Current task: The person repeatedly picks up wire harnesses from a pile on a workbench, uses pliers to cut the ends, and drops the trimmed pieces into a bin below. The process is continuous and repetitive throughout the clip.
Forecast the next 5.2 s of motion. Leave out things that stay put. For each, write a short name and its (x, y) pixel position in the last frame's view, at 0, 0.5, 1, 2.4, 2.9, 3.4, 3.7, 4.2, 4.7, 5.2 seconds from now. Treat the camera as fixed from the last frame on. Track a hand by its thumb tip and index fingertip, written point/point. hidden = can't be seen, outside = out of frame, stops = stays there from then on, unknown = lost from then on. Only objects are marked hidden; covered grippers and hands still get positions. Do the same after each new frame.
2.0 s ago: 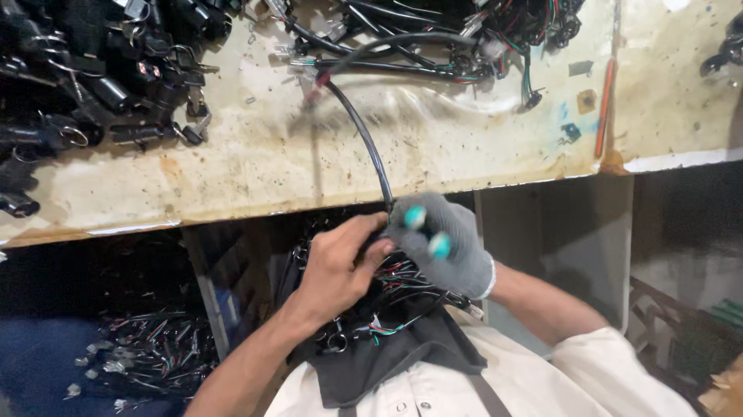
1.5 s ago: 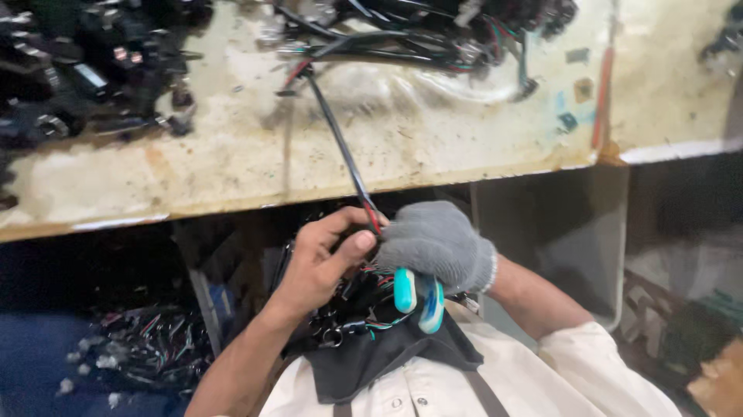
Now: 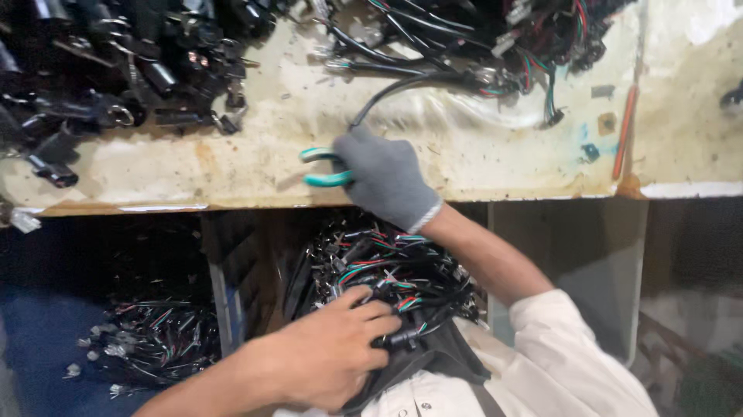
teal-handled pliers: (327, 168) (426, 184) (449, 190) (442, 212) (524, 177) (416, 183) (427, 194) (431, 205) (513, 180) (441, 221)
black wire harness: (401, 85) (370, 111) (391, 114) (329, 162) (339, 220) hidden hidden hidden hidden hidden
black wire harness: hidden hidden hidden hidden hidden (388, 109) (398, 106) (398, 112) (415, 115) (384, 143)
black wire harness: hidden hidden hidden hidden hidden (373, 146) (397, 156) stops
black ignition lock barrel: hidden (163, 78) (410, 316) (371, 238) (379, 261) hidden hidden hidden hidden hidden
black ignition lock barrel: hidden hidden hidden hidden hidden hidden hidden (335, 139) (387, 215) (383, 225)
left hand: (366, 383)/(371, 364) (230, 88)/(197, 74) (411, 327)/(422, 290) (384, 234)/(387, 212) (403, 270)/(407, 228) (328, 114)/(342, 99) unknown
right hand: (334, 162)/(336, 144) (427, 179)/(431, 159) (456, 192)/(461, 163) (402, 244)/(398, 218) (451, 202)/(456, 195) (444, 182)/(432, 153) (421, 181)/(441, 160) (442, 195)/(448, 178) (455, 193)/(462, 181) (418, 221)/(420, 210)

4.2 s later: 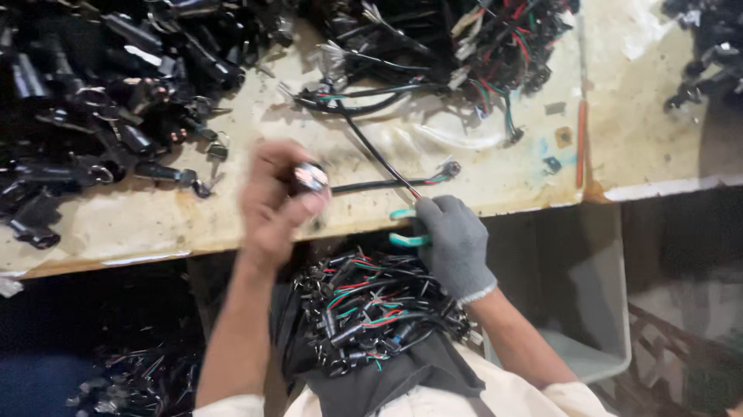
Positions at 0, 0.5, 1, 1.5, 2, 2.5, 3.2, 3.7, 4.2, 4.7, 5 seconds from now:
teal-handled pliers: (409, 228) (480, 200) (415, 246) (408, 250) (551, 247) (371, 97) (423, 211) (466, 194) (489, 242) (415, 127) (295, 122)
black wire harness: (368, 145) (383, 147) (355, 177) (351, 176) (358, 199) (402, 237) hidden hidden hidden hidden hidden
black wire harness: (371, 185) (371, 185) (371, 185) (371, 185) (371, 185) (371, 185) (354, 158) (344, 152) (291, 215) (446, 328) hidden
black ignition lock barrel: (306, 180) (364, 244) (362, 253) (354, 261) (362, 279) (440, 348) hidden hidden hidden hidden hidden
black ignition lock barrel: hidden hidden hidden hidden hidden hidden (172, 138) (312, 226) (353, 260) (357, 283) hidden
left hand: (318, 191)/(304, 153) (360, 261)/(378, 236) (375, 260)/(373, 239) (370, 265)/(369, 243) (373, 285)/(378, 265) (427, 356)/(443, 287) (174, 131)/(167, 125) (314, 230)/(310, 203) (372, 267)/(369, 249) (371, 299)/(371, 258) (244, 246)/(238, 233)
right hand: (419, 218)/(421, 202) (428, 216)/(433, 204) (393, 248)/(395, 237) (381, 256)/(383, 232) (478, 255)/(475, 263) (362, 116)/(369, 89) (430, 201)/(429, 178) (418, 213)/(424, 201) (418, 242)/(423, 245) (385, 145)/(386, 115) (319, 93)/(306, 83)

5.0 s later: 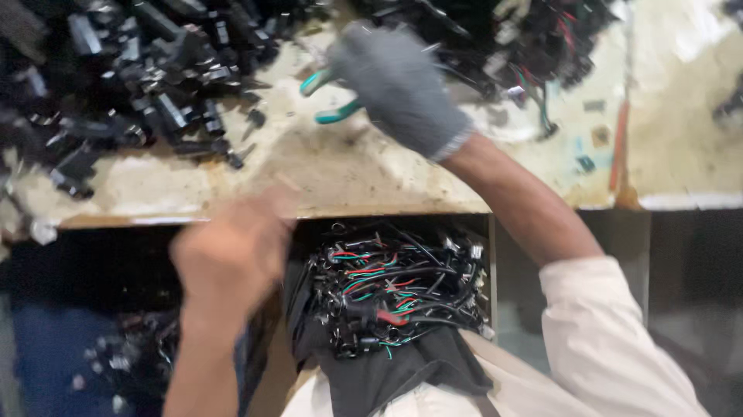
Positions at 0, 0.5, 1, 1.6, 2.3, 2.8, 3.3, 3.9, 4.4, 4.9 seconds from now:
teal-handled pliers: (331, 98) (492, 197) (473, 183) (589, 250) (381, 153) (432, 137) (454, 205) (410, 298) (559, 246) (427, 165)
black wire harness: hidden (419, 168) (399, 151) (336, 208) hidden hidden hidden hidden hidden hidden
black wire harness: hidden (387, 89) (387, 89) (387, 89) (346, 103) (353, 116) (391, 159) (340, 178) (333, 228) (418, 273)
black wire harness: hidden hidden hidden hidden (391, 110) (395, 104) (405, 121) (405, 121) (405, 121) (402, 115)
black ignition lock barrel: hidden (223, 181) (386, 240) (388, 253) hidden hidden hidden hidden hidden hidden
black ignition lock barrel: hidden hidden hidden hidden hidden (219, 102) (246, 158) (388, 240) (390, 261) hidden
left hand: (271, 217)/(266, 204) (252, 195)/(225, 179) (393, 247)/(400, 228) (399, 256)/(402, 233) (301, 197)/(291, 165) (241, 135)/(238, 117) (249, 165)/(258, 136) (404, 246)/(410, 236) (408, 271)/(410, 243) (376, 312)/(383, 276)
right hand: (357, 71)/(346, 59) (483, 179)/(495, 163) (467, 186)/(473, 170) (480, 234)/(477, 242) (400, 140)/(409, 133) (453, 133)/(441, 99) (463, 199)/(471, 179) (422, 253)/(415, 239) (491, 252)/(499, 248) (453, 167)/(445, 142)

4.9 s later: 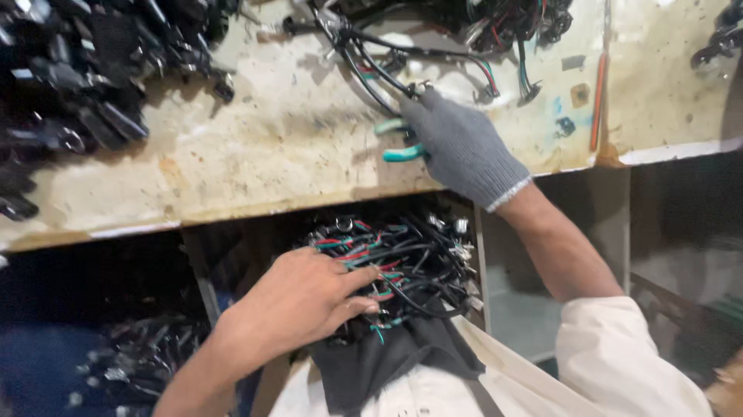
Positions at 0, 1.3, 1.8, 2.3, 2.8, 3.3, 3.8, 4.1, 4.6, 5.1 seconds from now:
teal-handled pliers: (401, 140) (431, 180) (455, 185) (437, 255) (440, 212) (425, 246) (429, 217) (424, 205) (504, 180) (525, 103)
black wire harness: (369, 88) (389, 116) (380, 133) (391, 132) (377, 130) (411, 126) (393, 129) (399, 123) (388, 154) (451, 268)
black ignition lock barrel: hidden (229, 122) (282, 177) (347, 237) (351, 236) (351, 223) (356, 234) (360, 229) (353, 258) (388, 293)
left hand: (362, 296)/(365, 259) (233, 143)/(202, 123) (290, 197)/(284, 160) (364, 244)/(357, 213) (362, 244)/(357, 217) (363, 237)/(356, 207) (369, 242)/(358, 208) (368, 240)/(358, 207) (373, 262)/(364, 233) (388, 331)/(400, 314)
right hand: (428, 140)/(417, 113) (425, 176)/(435, 152) (431, 221)/(432, 203) (371, 223)/(377, 216) (378, 232)/(389, 210) (373, 227)/(385, 217) (384, 232)/(388, 209) (388, 220)/(396, 200) (454, 198)/(456, 204) (501, 105)/(511, 95)

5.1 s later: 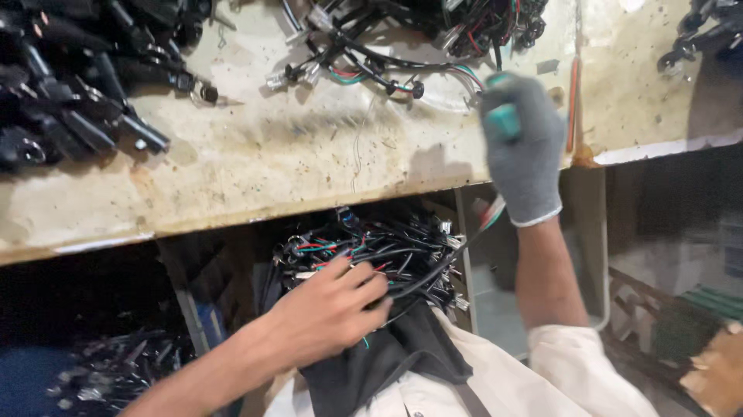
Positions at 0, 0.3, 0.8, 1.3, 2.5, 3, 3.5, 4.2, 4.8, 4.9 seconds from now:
teal-handled pliers: (502, 107) (407, 118) (420, 152) (411, 152) (497, 195) (426, 97) (416, 144) (470, 119) (468, 167) (437, 193)
black wire harness: (435, 271) (413, 299) hidden hidden hidden hidden hidden hidden hidden hidden
black wire harness: (371, 71) (356, 86) (377, 106) (369, 99) (325, 286) (394, 289) (419, 296) hidden hidden hidden
black wire harness: (416, 65) (416, 65) (416, 65) (416, 65) (416, 65) (373, 63) (366, 87) (345, 108) (352, 125) (331, 147)
black ignition lock barrel: hidden hidden hidden (166, 80) (348, 243) (326, 271) hidden hidden hidden hidden
black ignition lock barrel: hidden hidden hidden hidden hidden hidden (129, 126) (265, 195) (325, 226) (332, 224)
left hand: (375, 337)/(386, 320) (359, 395)/(381, 369) (472, 258)/(476, 216) (172, 106)/(159, 72) (366, 242)/(366, 225) (331, 280)/(331, 251) (201, 160)/(166, 122) (245, 188)/(277, 175) (341, 231)/(341, 213) (345, 238)/(348, 213)
right hand: (478, 108)/(488, 99) (389, 129)/(396, 115) (415, 158)/(428, 140) (423, 158)/(432, 144) (437, 213)/(440, 206) (428, 108)/(439, 90) (423, 156)/(427, 135) (416, 159)/(424, 142) (414, 190)/(422, 186) (397, 212)/(407, 207)

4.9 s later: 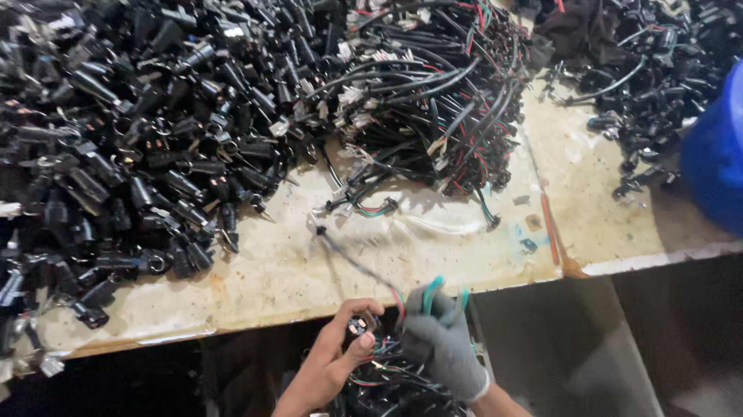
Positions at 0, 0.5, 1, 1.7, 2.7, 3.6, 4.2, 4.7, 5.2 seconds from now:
teal-handled pliers: (445, 302) (436, 322) (522, 327) (398, 210) (412, 289) (408, 309) (454, 263) (444, 167) (436, 87)
black wire harness: (360, 266) (321, 319) (331, 322) (443, 403) hidden hidden hidden hidden hidden
black wire harness: hidden hidden hidden hidden (390, 216) (378, 254) (365, 257) (420, 356) hidden
bunch of black wire harnesses: hidden hidden hidden hidden hidden hidden hidden (415, 111) (403, 77)
black ignition lock barrel: (359, 327) (374, 341) (370, 351) (349, 386) hidden hidden hidden hidden hidden
black ignition lock barrel: hidden hidden hidden hidden (241, 188) (363, 336) (352, 339) (348, 383) hidden
left hand: (369, 338)/(372, 318) (393, 345)/(392, 337) (391, 353)/(390, 332) outside/(367, 393) (270, 193)/(262, 172) (377, 337)/(374, 314) (355, 355)/(351, 322) (360, 390)/(361, 358) (386, 360)/(373, 351)
right hand: (412, 319)/(421, 315) (401, 332)/(400, 330) (448, 336)/(448, 341) (405, 212)/(395, 187) (418, 286)/(417, 271) (384, 327)/(382, 318) (411, 282)/(417, 277) (452, 162)/(450, 141) (452, 89)/(451, 76)

